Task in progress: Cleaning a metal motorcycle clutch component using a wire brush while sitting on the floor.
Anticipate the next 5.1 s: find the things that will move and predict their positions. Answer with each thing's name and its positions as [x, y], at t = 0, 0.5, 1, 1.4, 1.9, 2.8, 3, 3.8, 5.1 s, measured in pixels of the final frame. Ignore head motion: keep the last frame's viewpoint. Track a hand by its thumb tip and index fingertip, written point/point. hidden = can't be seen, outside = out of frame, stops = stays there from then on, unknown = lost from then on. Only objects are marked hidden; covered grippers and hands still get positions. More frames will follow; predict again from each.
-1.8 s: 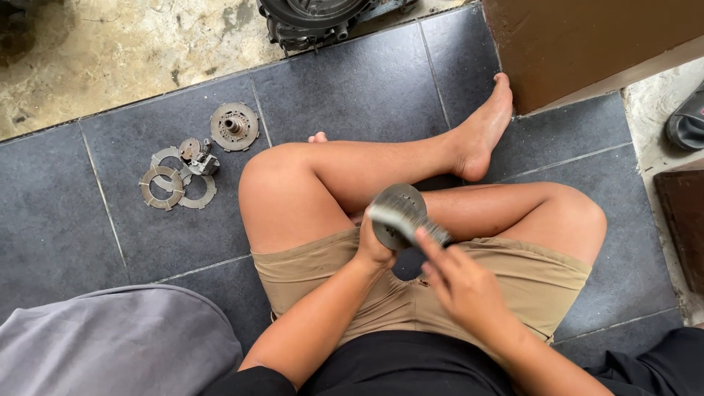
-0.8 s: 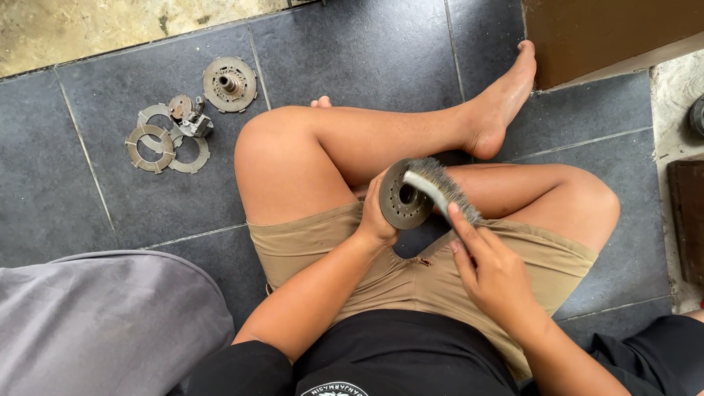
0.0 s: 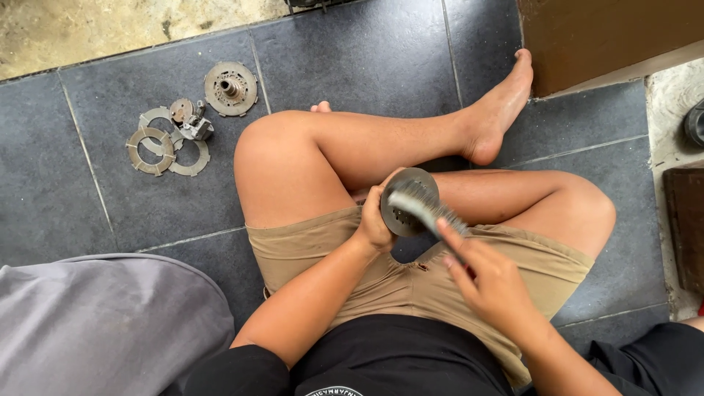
wire brush: [433, 218] [446, 198] [445, 204] [452, 201] [449, 205] [441, 212] [430, 221] [450, 201] [424, 225]
left hand: [387, 188]/[410, 182] [387, 187]/[410, 191] [389, 188]/[412, 193] [389, 190]/[412, 194] [390, 190]/[411, 195] [392, 186]/[412, 192] [391, 187]/[412, 193] [391, 189]/[412, 196] [392, 188]/[420, 192]
right hand: [447, 261]/[438, 224] [454, 251]/[449, 213] [455, 258]/[449, 221] [464, 254]/[460, 215] [460, 256]/[454, 219] [459, 258]/[449, 221] [454, 260]/[442, 224] [459, 255]/[453, 216] [446, 265]/[441, 226]

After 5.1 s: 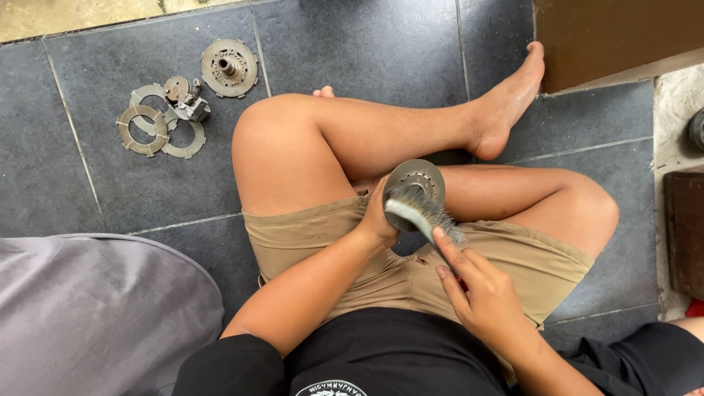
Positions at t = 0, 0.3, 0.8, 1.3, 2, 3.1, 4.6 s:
round metal clutch hub with smooth rim: [415, 194] [414, 197] [413, 202] [412, 198] [417, 188] [399, 188] [405, 191]
wire brush: [427, 222] [432, 215] [441, 205] [446, 197] [442, 201] [432, 203] [417, 213]
left hand: [395, 182]/[424, 188] [394, 184]/[423, 188] [392, 188]/[421, 191] [390, 183]/[419, 183] [385, 177]/[415, 176] [396, 164]/[422, 158] [377, 170]/[398, 164]
right hand: [448, 263]/[445, 224] [446, 259]/[441, 222] [446, 257]/[438, 221] [444, 250]/[438, 216] [451, 256]/[445, 217] [439, 250]/[437, 208] [435, 254]/[432, 213]

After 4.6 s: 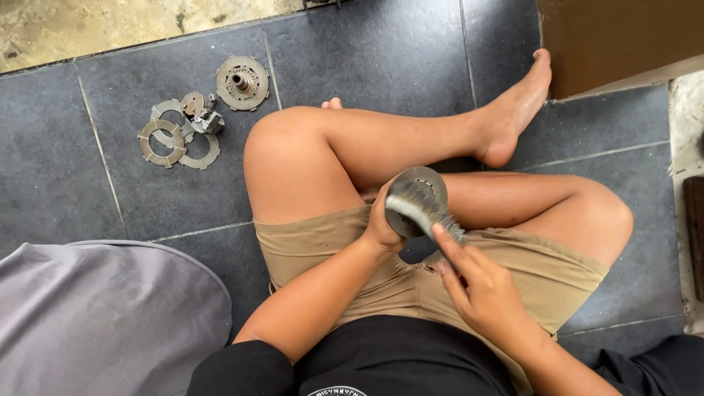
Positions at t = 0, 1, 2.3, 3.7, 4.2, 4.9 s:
round metal clutch hub with smooth rim: [417, 199] [412, 197] [413, 203] [409, 194] [402, 198] [402, 196]
wire brush: [428, 221] [426, 229] [434, 217] [442, 201] [445, 198] [433, 207]
left hand: [389, 179]/[409, 173] [386, 182]/[407, 177] [385, 183]/[406, 178] [377, 187]/[398, 183] stops
right hand: [447, 261]/[443, 221] [444, 272]/[436, 234] [444, 263]/[439, 225] [444, 257]/[443, 216] [443, 252]/[440, 212] [442, 260]/[439, 219]

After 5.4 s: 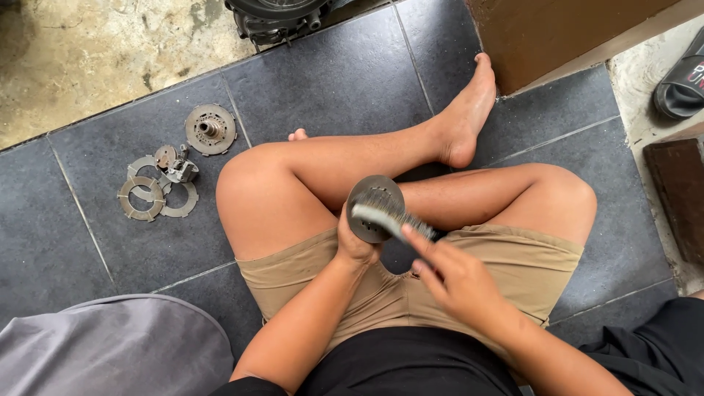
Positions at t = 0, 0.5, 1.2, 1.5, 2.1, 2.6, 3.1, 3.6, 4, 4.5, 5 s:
round metal clutch hub with smooth rim: [375, 208] [382, 210] [378, 211] [384, 207] [383, 196] [381, 201] [382, 195] [386, 207] [384, 205] [385, 202] [388, 210]
wire brush: [397, 225] [416, 210] [410, 213] [418, 200] [400, 219] [404, 216] [401, 218] [412, 203] [397, 226] [395, 231] [403, 218]
left hand: [352, 198]/[377, 190] [361, 198]/[384, 190] [362, 195]/[385, 186] [364, 194]/[388, 185] [362, 192]/[377, 178] [360, 194]/[379, 186] [355, 188]/[378, 185] [369, 191]/[391, 178] [374, 203]/[387, 182] stops
right hand: [415, 272]/[404, 233] [424, 264]/[415, 227] [421, 266]/[413, 228] [425, 254]/[418, 216] [420, 260]/[410, 221] [422, 257]/[415, 216] [419, 261]/[410, 221] [423, 258]/[420, 217] [418, 267]/[409, 231] [416, 274]/[406, 235] [419, 267]/[409, 228]

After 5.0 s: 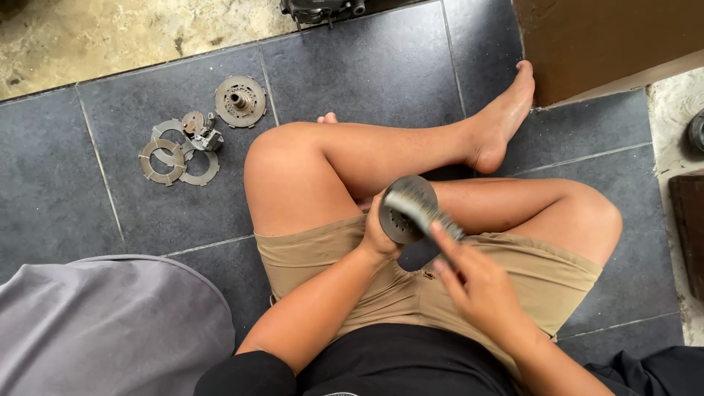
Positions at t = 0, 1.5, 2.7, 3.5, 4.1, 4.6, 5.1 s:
wire brush: [426, 218] [453, 205] [437, 217] [441, 237] [420, 246] [440, 218] [450, 217]
right hand: [436, 269]/[431, 228] [453, 265]/[451, 227] [446, 265]/[441, 229] [460, 280]/[452, 246] [456, 279]/[438, 250] [456, 242]/[461, 251] [460, 241]/[471, 244]

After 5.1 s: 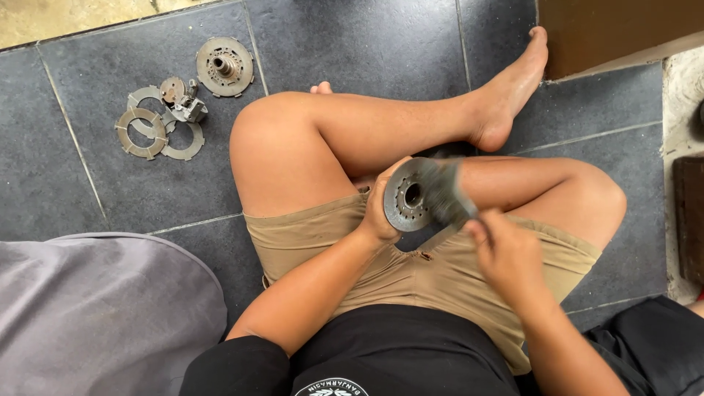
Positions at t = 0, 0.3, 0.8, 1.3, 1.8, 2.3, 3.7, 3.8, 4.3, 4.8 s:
wire brush: [453, 200] [432, 224] [423, 221] [419, 209] [411, 202] [418, 206] [437, 183] [401, 238] [431, 208] [414, 217]
left hand: [398, 167]/[411, 180] [398, 166]/[412, 183] [400, 167]/[413, 187] [411, 199]/[409, 177] [393, 188]/[400, 185] [401, 184]/[403, 171] [410, 201]/[402, 179] [410, 200]/[402, 178] [412, 197]/[401, 171] [416, 203]/[402, 173]
right hand: [463, 227]/[473, 229] [456, 237]/[467, 235] [449, 231]/[462, 232] [444, 222]/[455, 221] [443, 221]/[450, 216] [449, 222]/[457, 219] [456, 217]/[464, 214] [445, 241]/[447, 239] [454, 222]/[461, 218] [440, 229]/[449, 227]

